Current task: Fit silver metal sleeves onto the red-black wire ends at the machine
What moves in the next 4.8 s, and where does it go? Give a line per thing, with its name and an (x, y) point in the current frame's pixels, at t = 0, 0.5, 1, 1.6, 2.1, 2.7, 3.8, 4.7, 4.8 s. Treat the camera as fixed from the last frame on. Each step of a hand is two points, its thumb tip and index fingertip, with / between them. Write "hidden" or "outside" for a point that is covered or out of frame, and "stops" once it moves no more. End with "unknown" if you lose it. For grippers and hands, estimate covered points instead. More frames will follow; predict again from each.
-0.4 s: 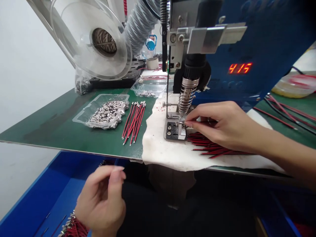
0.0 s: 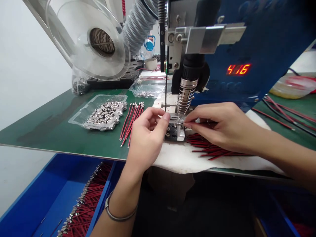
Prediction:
left hand: (170, 115)/(166, 120) (176, 121)/(170, 125) (176, 121)/(171, 126) (176, 122)/(171, 125) (175, 121)/(169, 126) (176, 121)/(168, 127) (176, 124)/(168, 129) stops

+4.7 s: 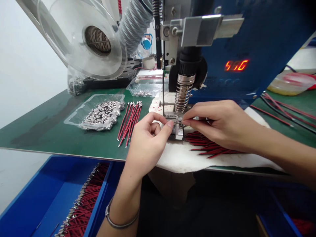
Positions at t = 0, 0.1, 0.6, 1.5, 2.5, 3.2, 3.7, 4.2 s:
red-black wire with silver sleeve: (183, 122) (183, 122) (183, 122) (183, 122) (184, 122) (186, 136) stops
left hand: (175, 122)/(166, 128) (175, 122)/(167, 128) (175, 122)/(167, 127) (173, 121)/(166, 128) (159, 113)/(161, 126) (161, 114)/(161, 129) (162, 114)/(161, 131) (163, 115)/(161, 133)
right hand: (187, 121)/(184, 127) (187, 121)/(184, 127) (189, 121)/(183, 128) (189, 120)/(184, 126) (193, 120)/(192, 127) (208, 142)/(193, 143) (199, 131)/(192, 142) (197, 132)/(191, 138)

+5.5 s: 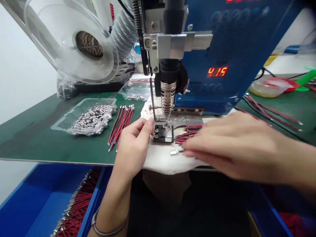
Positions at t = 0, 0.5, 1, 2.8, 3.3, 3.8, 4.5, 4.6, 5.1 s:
red-black wire: hidden hidden hidden hidden hidden (201, 117) (200, 120) (200, 120) (228, 140)
small silver metal sleeve: hidden hidden hidden hidden (137, 126) (142, 133) (149, 137) (151, 138) (159, 126)
left hand: (152, 121)/(151, 137) (153, 121)/(152, 138) (153, 121)/(148, 140) (89, 112)/(87, 109) (128, 127)/(130, 130) (136, 140)/(139, 140) (149, 148)/(146, 145) (151, 149)/(145, 147) (160, 137)/(147, 139)

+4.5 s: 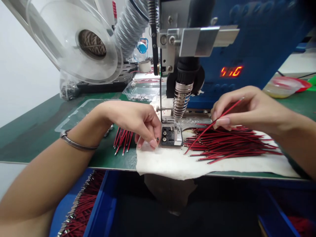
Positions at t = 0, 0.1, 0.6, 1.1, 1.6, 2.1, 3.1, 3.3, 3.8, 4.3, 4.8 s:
red-black wire: (214, 123) (214, 123) (248, 145) (241, 147) (203, 133) (189, 124) (197, 125) stops
small silver metal sleeve: (157, 140) (159, 141) (169, 129) (171, 128) (170, 128) (174, 125) stops
left hand: (159, 152)/(154, 148) (161, 153)/(153, 151) (170, 141)/(156, 142) (181, 135)/(159, 137) (177, 133)/(163, 143) (178, 131)/(161, 138) (177, 135)/(161, 139) (176, 130)/(164, 138) (176, 129)/(161, 140) (177, 131)/(161, 141) (173, 129)/(161, 141)
right hand: (212, 124)/(215, 122) (212, 126)/(214, 123) (219, 161)/(211, 164) (227, 154)/(229, 154) (202, 139)/(208, 143) (188, 127)/(186, 131) (180, 129)/(185, 136) (184, 128)/(186, 134) (186, 125)/(186, 132) (183, 128)/(183, 133) (180, 127)/(184, 134)

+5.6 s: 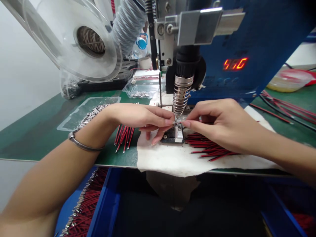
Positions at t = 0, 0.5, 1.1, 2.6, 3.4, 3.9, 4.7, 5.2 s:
red-black wire: (198, 119) (198, 123) (198, 126) (198, 129) (197, 122) stops
left hand: (175, 126)/(161, 138) (175, 125)/(161, 137) (176, 125)/(162, 138) (174, 125)/(162, 135) (176, 124)/(163, 135) (176, 123)/(162, 138) (176, 124)/(159, 132) (175, 124)/(160, 137)
right hand: (182, 122)/(188, 129) (187, 124)/(181, 129) (187, 127)/(181, 131) (190, 128)/(187, 133) (183, 123)/(183, 128) (182, 123)/(182, 127) stops

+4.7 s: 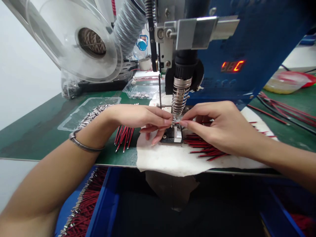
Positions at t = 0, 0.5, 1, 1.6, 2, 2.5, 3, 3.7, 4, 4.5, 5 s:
left hand: (175, 125)/(158, 132) (174, 124)/(160, 137) (173, 124)/(160, 137) (172, 124)/(160, 138) (173, 124)/(159, 137) (173, 124)/(159, 136) (175, 125)/(160, 138) stops
right hand: (180, 122)/(181, 127) (179, 123)/(181, 128) (177, 122)/(182, 129) (175, 123)/(184, 129) (171, 122)/(183, 129) (171, 123)/(184, 129) (172, 123)/(185, 128) (176, 123)/(183, 129) (176, 124)/(181, 129) (178, 123)/(181, 129) (178, 122)/(181, 128)

